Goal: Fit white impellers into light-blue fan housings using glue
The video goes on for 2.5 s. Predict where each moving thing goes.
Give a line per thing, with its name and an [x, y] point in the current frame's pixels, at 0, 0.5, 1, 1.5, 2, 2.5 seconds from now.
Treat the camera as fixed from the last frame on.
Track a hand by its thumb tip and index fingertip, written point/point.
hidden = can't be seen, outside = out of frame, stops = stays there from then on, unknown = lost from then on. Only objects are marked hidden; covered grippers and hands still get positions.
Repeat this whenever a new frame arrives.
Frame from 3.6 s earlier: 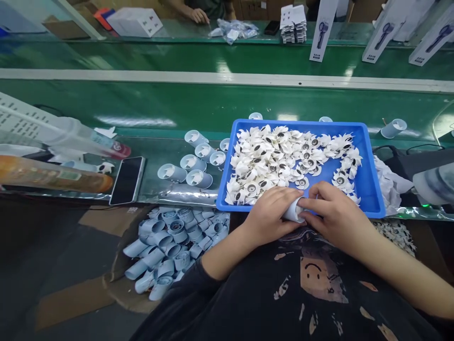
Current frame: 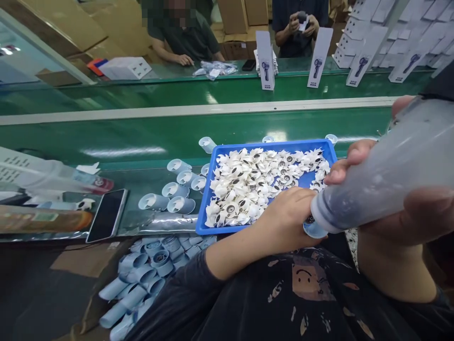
light-blue fan housing: [314, 227] [310, 218] [255, 190] [256, 198] [256, 207] [258, 223]
translucent glue dispenser bottle: [394, 166] [390, 158] [417, 165] [417, 165] [417, 165] hidden
left hand: [325, 231]/[326, 220] [311, 230]/[314, 207] [269, 196]/[261, 180] [266, 201]/[262, 188] [262, 219]/[256, 190] [271, 239]/[265, 207]

